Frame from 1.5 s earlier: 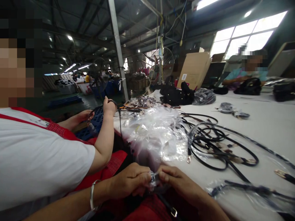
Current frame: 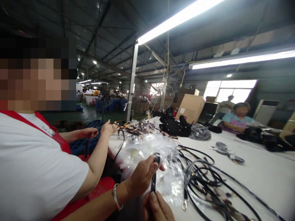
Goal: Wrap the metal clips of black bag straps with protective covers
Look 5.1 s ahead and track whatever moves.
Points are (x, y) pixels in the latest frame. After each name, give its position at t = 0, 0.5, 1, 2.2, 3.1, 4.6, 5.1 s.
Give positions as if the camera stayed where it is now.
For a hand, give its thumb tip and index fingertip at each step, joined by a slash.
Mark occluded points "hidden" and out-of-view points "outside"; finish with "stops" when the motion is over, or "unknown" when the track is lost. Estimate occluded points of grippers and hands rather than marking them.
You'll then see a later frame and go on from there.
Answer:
black bag strap in clear plastic sleeve: (156, 165) (145, 201) (144, 204) (153, 175) (150, 205) (144, 202) (143, 206)
left hand: (159, 161)/(165, 168) (141, 214)/(139, 218) (141, 198)/(141, 220) (156, 178)/(159, 184) outside (141, 180)/(147, 197) (142, 191)/(149, 199)

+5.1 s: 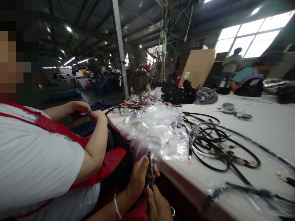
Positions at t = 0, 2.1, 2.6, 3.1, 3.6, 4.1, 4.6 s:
black bag strap in clear plastic sleeve: (150, 168) (146, 209) (152, 215) outside outside outside outside
left hand: (147, 157)/(155, 163) (143, 199)/(148, 199) outside outside outside outside outside

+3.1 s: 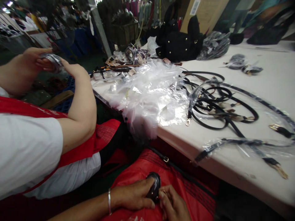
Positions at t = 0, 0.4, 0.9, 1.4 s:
black bag strap in clear plastic sleeve: (153, 186) (161, 202) (163, 211) (163, 212)
left hand: (153, 210)/(155, 195) (155, 216)/(159, 209) outside/(160, 217) outside/(163, 216)
right hand: (160, 192)/(158, 198) (158, 183)/(153, 183) (160, 193)/(155, 194) (160, 193)/(158, 197)

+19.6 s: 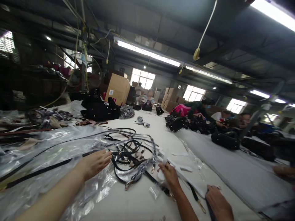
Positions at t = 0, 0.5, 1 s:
white protective cover strip: (169, 162) (164, 160) outside
right hand: (161, 163)/(160, 169) (165, 166)/(164, 168) outside

